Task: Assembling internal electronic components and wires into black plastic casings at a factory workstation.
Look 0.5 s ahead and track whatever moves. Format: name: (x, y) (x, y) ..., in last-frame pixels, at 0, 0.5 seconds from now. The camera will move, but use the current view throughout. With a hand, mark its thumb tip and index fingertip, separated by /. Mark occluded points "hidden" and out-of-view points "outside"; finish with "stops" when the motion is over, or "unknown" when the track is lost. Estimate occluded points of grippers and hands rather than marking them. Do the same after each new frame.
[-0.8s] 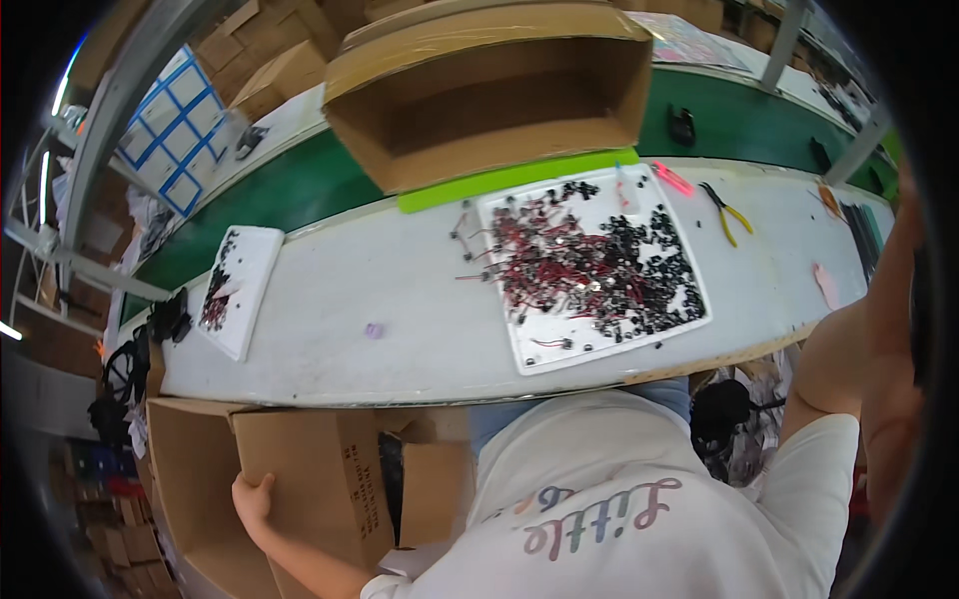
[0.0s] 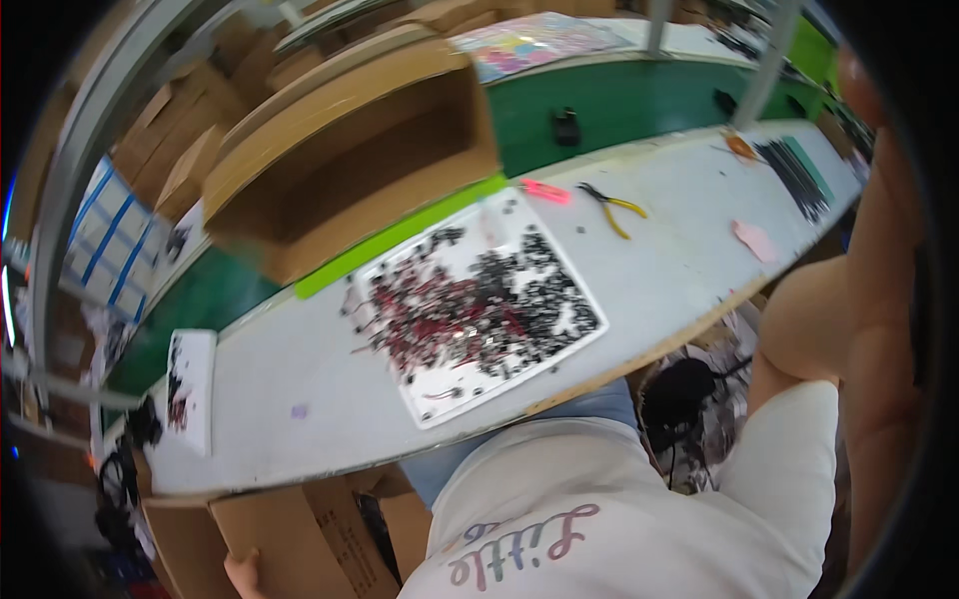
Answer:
left hand: (251, 551)/(242, 546) (245, 533)/(236, 529)
right hand: (679, 265)/outside (889, 333)/(895, 263)

